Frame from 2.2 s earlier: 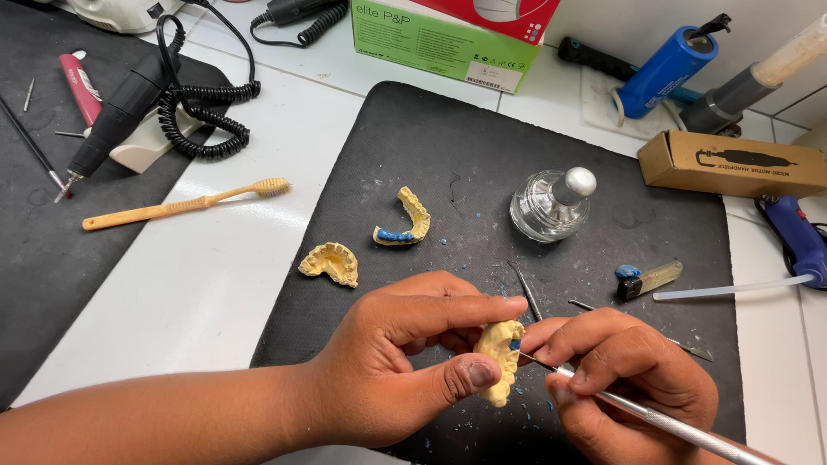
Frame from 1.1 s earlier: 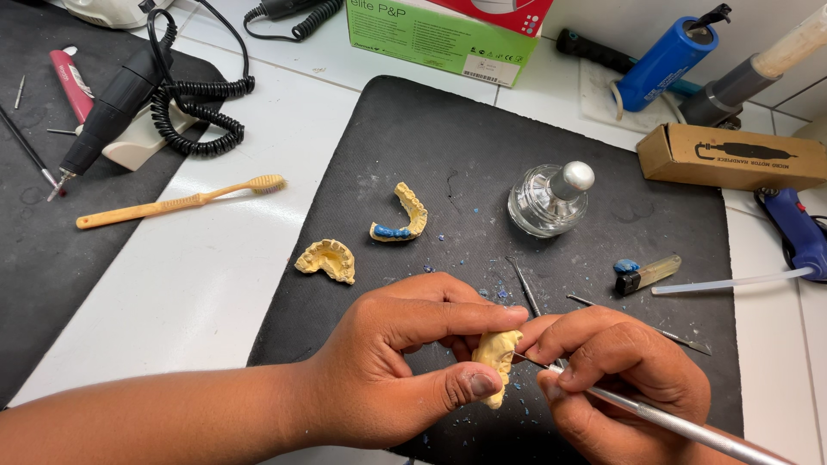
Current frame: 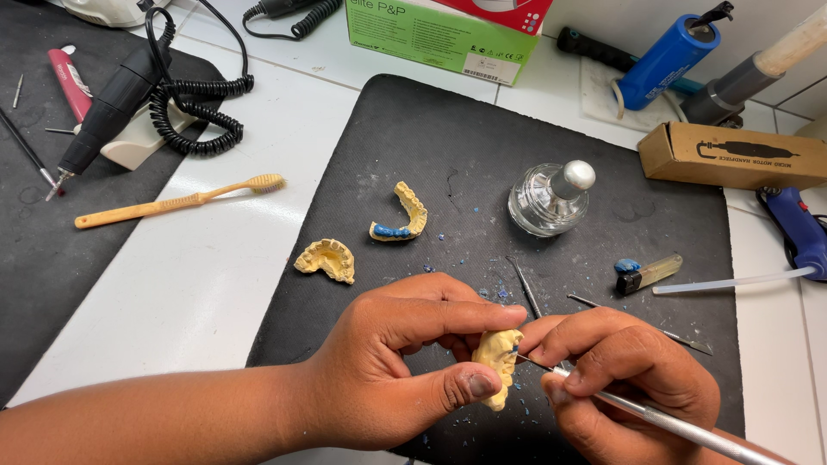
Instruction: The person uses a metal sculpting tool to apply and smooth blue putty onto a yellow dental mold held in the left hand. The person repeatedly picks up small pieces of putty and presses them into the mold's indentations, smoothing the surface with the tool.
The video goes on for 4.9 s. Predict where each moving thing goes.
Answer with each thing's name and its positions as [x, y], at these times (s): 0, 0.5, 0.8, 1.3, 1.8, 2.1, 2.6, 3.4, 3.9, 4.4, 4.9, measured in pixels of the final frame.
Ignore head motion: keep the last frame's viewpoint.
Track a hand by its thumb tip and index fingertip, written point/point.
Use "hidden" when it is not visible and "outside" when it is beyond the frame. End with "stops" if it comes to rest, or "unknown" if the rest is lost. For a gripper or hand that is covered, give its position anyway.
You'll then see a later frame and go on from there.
yellow dental mold with one blue tooth: [498, 363] [496, 367] [496, 367] [499, 357] [490, 350] [492, 350] [487, 322] [505, 344] [500, 358] [506, 354] [502, 372]
craft knife with thick silver handle: [655, 416] [654, 417] [655, 417] [668, 409] [625, 389] [616, 392] [623, 393] [651, 403] [638, 408] [653, 410] [600, 396]
left hand: [490, 387]/[517, 321] [492, 397]/[518, 328] [494, 398]/[520, 329] [482, 377]/[509, 312] [459, 324]/[518, 294] [463, 329]/[515, 296] [456, 315]/[500, 265] [491, 379]/[508, 314] [500, 397]/[511, 354] [496, 391]/[505, 327] [469, 364]/[508, 316]
right hand: [551, 384]/[575, 388] [546, 385]/[570, 392] [546, 386]/[571, 391] [564, 377]/[589, 381] [541, 329]/[575, 332] [537, 334]/[564, 338] [535, 344]/[566, 340] [549, 360]/[571, 365] [548, 369]/[571, 374] [554, 372]/[574, 377] [524, 342]/[552, 338]

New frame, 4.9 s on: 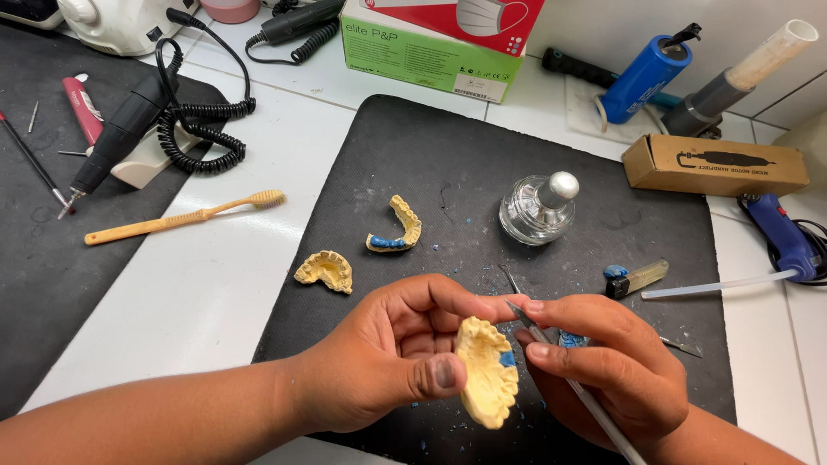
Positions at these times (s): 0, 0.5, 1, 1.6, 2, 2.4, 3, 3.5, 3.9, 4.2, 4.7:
yellow dental mold with one blue tooth: [487, 372] [482, 339] [491, 349] [492, 348] [492, 349] [479, 336] [477, 349] [478, 350] [465, 320] [476, 325] [463, 324]
craft knife with thick silver handle: [583, 394] [631, 395] [621, 395] [618, 395] [622, 401] [619, 388] [614, 400] [615, 407] [651, 274] [625, 323] [648, 352]
left hand: [455, 364]/[493, 320] [466, 360]/[475, 303] [476, 383]/[484, 323] [477, 382]/[483, 324] [476, 377]/[482, 321] [460, 328]/[493, 284] [463, 333]/[496, 299] [462, 337]/[497, 302] [444, 307]/[477, 267] [466, 375]/[486, 266] [462, 380]/[478, 266]
right hand: [511, 345]/[536, 340] [555, 365]/[576, 364] [547, 366]/[565, 372] [539, 362]/[561, 368] [540, 373]/[558, 375] [550, 362]/[570, 353] [541, 381]/[559, 378] [540, 392]/[560, 391] [565, 296]/[603, 320] [603, 317]/[629, 320] [687, 363]/[687, 345]

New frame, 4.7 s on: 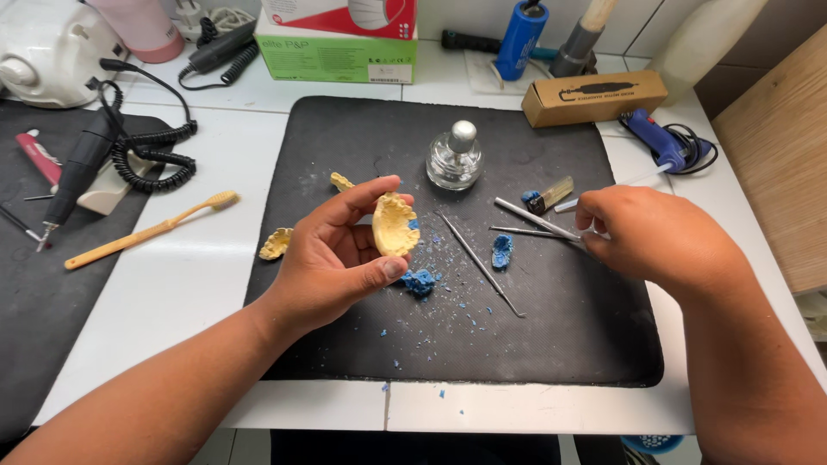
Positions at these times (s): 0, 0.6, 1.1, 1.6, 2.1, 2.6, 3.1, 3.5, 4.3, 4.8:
yellow dental mold with one blue tooth: [394, 226] [400, 236] [416, 261] [426, 272] [430, 287] [433, 296] stops
craft knife with thick silver handle: [547, 226] [541, 218] [517, 241] stops
thin double-ended metal sculpting tool: [543, 234] [549, 229] [663, 243] [614, 245] [549, 279] [529, 290] [519, 289] [519, 293] [512, 297] [513, 298]
left hand: [400, 265]/[397, 182] [407, 280]/[402, 192] [417, 309]/[422, 210] [430, 317]/[438, 223] [430, 329]/[449, 251] [433, 338]/[453, 262] [437, 337]/[454, 263] stops
right hand: [591, 239]/[590, 227] [593, 245]/[607, 241] [688, 243]/[699, 247] [560, 286]/[541, 281] [503, 300]/[499, 282] [480, 313]/[492, 302] [469, 308]/[485, 298] [474, 316]/[486, 305] [466, 309]/[480, 298] [469, 309]/[477, 295]

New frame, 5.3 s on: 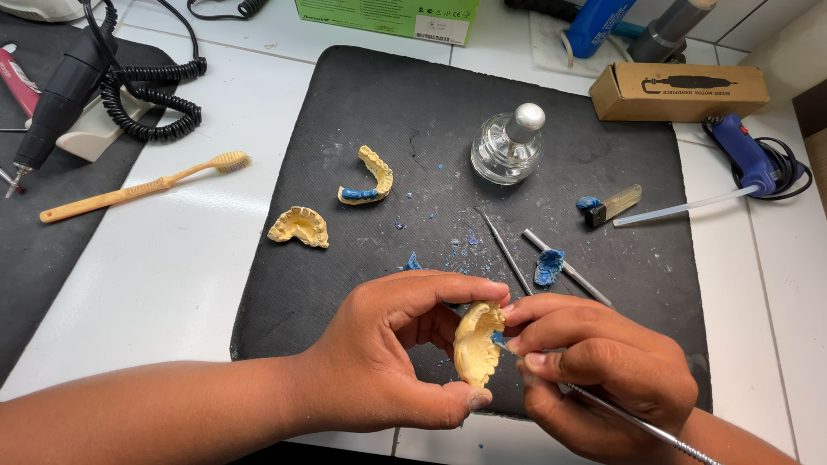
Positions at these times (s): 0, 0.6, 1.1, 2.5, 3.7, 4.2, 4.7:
yellow dental mold with one blue tooth: [478, 345] [480, 348] [478, 349] [481, 349] [474, 332] [477, 347] [455, 334]
thin double-ended metal sculpting tool: [620, 412] [620, 414] [613, 419] [622, 410] [648, 386] [642, 402] [674, 285]
left hand: [480, 404]/[504, 297] [476, 402]/[506, 302] [478, 405]/[507, 302] [477, 407]/[506, 303] [469, 380]/[498, 290] [476, 389]/[503, 309] [454, 391]/[460, 293]
right hand: [520, 372]/[549, 368] [509, 376]/[548, 372] [508, 371]/[544, 377] [521, 364]/[546, 362] [537, 358]/[550, 348] [520, 361]/[534, 355] [581, 262]/[580, 253]

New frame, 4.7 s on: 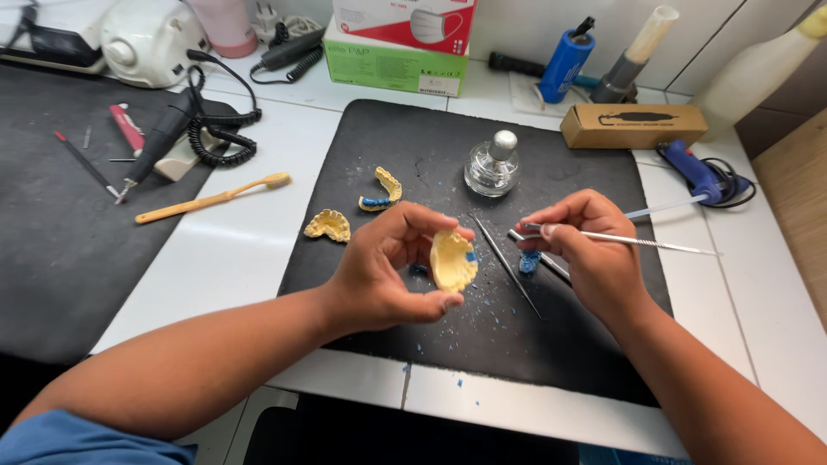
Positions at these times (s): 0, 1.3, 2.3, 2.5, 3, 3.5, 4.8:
yellow dental mold with one blue tooth: [452, 261] [443, 260] [443, 336] [437, 356] [441, 372] [429, 373] [425, 354]
thin double-ended metal sculpting tool: [620, 239] [510, 334] [657, 302] [592, 421] [540, 435] [524, 435] [525, 424]
left hand: [453, 306]/[454, 230] [466, 270]/[448, 247] [473, 360]/[481, 335] [456, 368]/[474, 342] [452, 376]/[484, 347] [450, 381]/[469, 365] [437, 360]/[431, 345]
right hand: [551, 230]/[549, 222] [498, 294]/[476, 259] [606, 268]/[589, 250] [546, 368]/[551, 355] [497, 399]/[510, 393] [477, 398]/[494, 387] [464, 377]/[473, 384]

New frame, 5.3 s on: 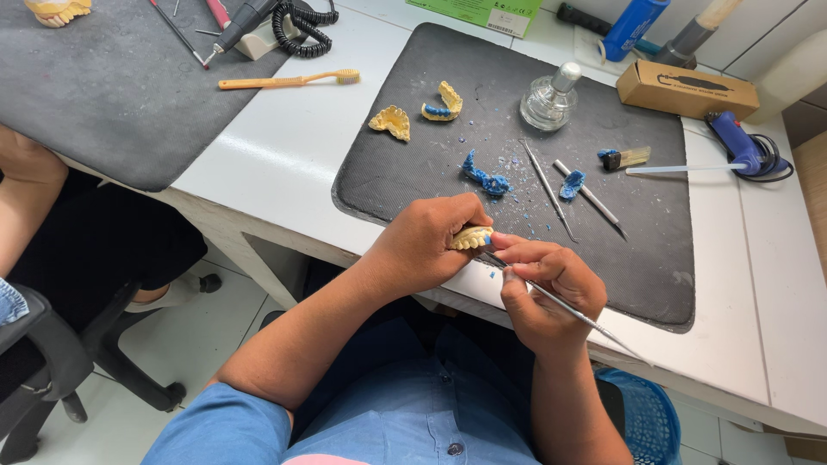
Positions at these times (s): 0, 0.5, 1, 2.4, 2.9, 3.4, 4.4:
left hand: [488, 247]/[477, 232] [484, 248]/[484, 228] [483, 246]/[480, 231] [482, 254]/[493, 220] stops

